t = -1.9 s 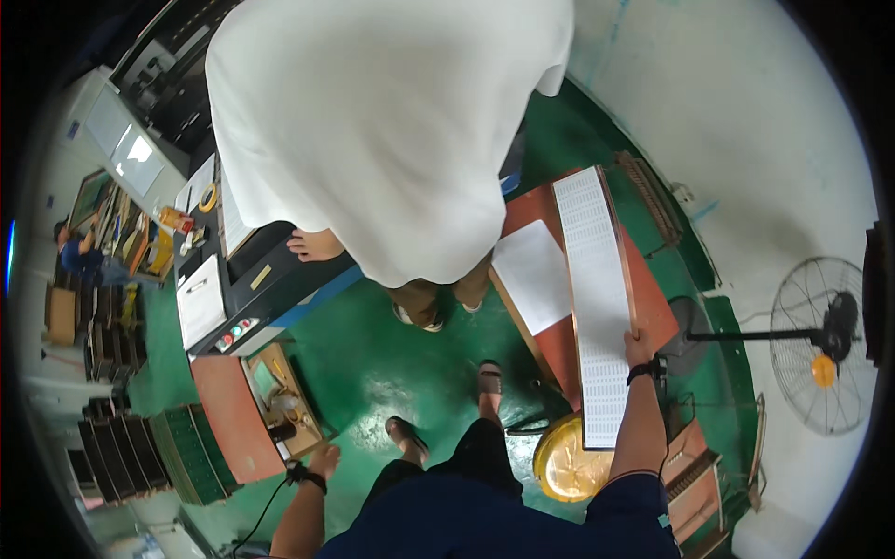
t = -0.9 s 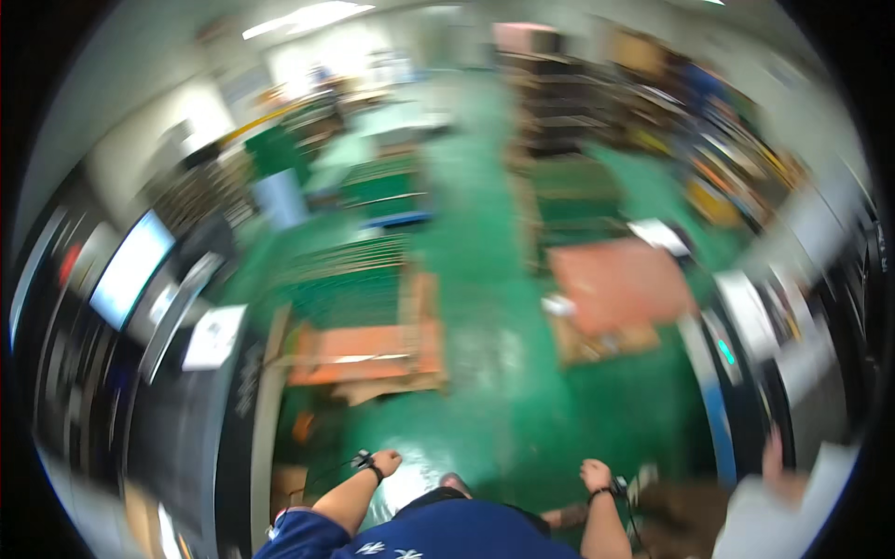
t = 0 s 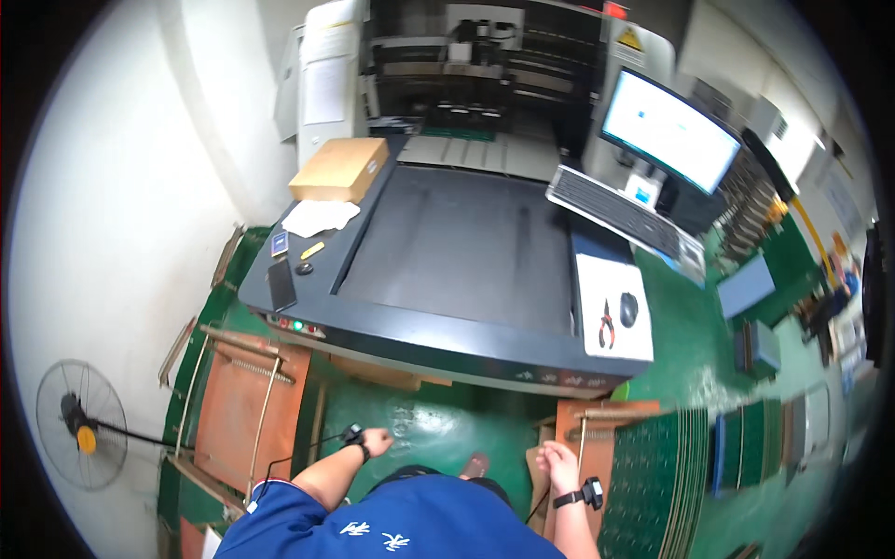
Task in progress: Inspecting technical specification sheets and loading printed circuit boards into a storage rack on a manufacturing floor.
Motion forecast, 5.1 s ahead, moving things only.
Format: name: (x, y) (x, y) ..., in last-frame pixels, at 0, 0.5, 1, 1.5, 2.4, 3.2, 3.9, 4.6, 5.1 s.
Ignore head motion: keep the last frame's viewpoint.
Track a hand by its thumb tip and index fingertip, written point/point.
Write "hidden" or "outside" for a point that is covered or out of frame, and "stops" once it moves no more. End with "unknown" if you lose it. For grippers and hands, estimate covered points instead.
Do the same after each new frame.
left hand: (393, 441)/(388, 439) (357, 334)/(356, 333) (364, 298)/(360, 304) (363, 296)/(354, 305) (384, 315)/(378, 317) (385, 303)/(374, 311) (389, 305)/(382, 317) (368, 296)/(363, 307) (369, 296)/(365, 306)
right hand: (548, 450)/(544, 444) (514, 338)/(510, 336) (532, 343)/(530, 341) (531, 340)/(530, 341) (536, 343)/(532, 338) (537, 340)/(532, 339) (556, 340)/(553, 338) (502, 237)/(498, 240) (500, 219)/(498, 222)

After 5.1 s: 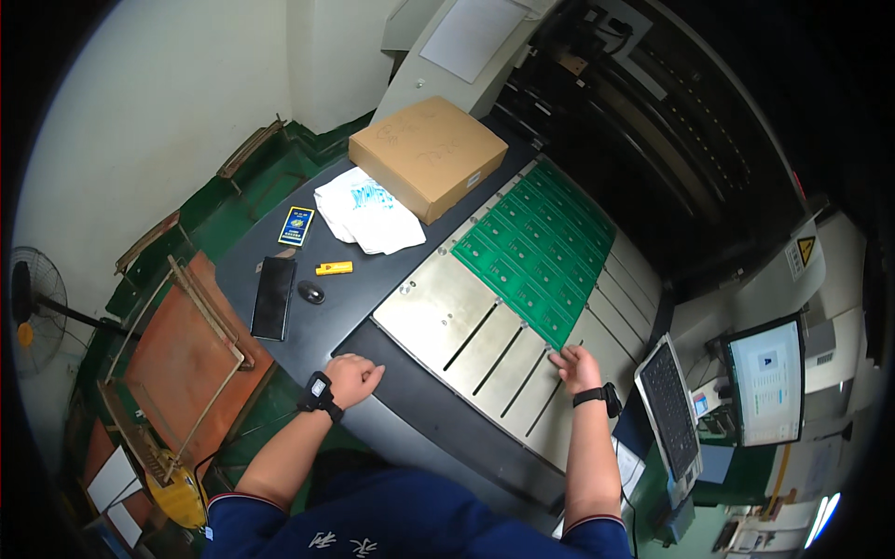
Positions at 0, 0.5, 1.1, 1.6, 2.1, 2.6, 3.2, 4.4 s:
green printed circuit board: (540, 245) (540, 241) (548, 460) (536, 331) (540, 246) (539, 242) (539, 242) hidden
left hand: (381, 371)/(370, 376) (378, 369)/(368, 374) (484, 314)/(475, 270) (384, 368)/(378, 357) (379, 397)/(379, 394) (387, 386)/(374, 392) (378, 348)/(363, 344) outside
right hand: (572, 348)/(567, 346) (567, 334)/(567, 338) (621, 528)/(650, 494) (569, 410)/(563, 402) (535, 335)/(557, 326) (500, 437)/(515, 417) outside/(491, 558) (246, 512)/(246, 506)

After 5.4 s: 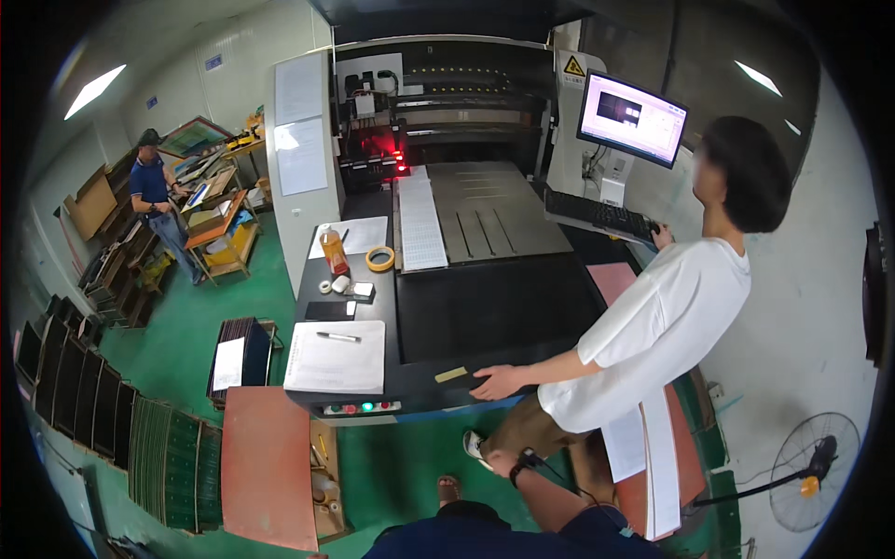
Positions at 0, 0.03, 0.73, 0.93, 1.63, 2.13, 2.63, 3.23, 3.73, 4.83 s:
left hand: (324, 554)/(322, 556) (325, 549)/(325, 551) (311, 454)/(315, 459) (287, 408)/(292, 414) (286, 378)/(294, 386) (288, 382)/(294, 391) (286, 379)/(293, 385) (275, 383)/(281, 391) stops
right hand: (488, 460)/(488, 462) (483, 455)/(483, 457) (407, 392)/(404, 387) (409, 386)/(407, 382) (408, 385)/(411, 381) (412, 385)/(414, 381) (413, 383)/(413, 380) stops

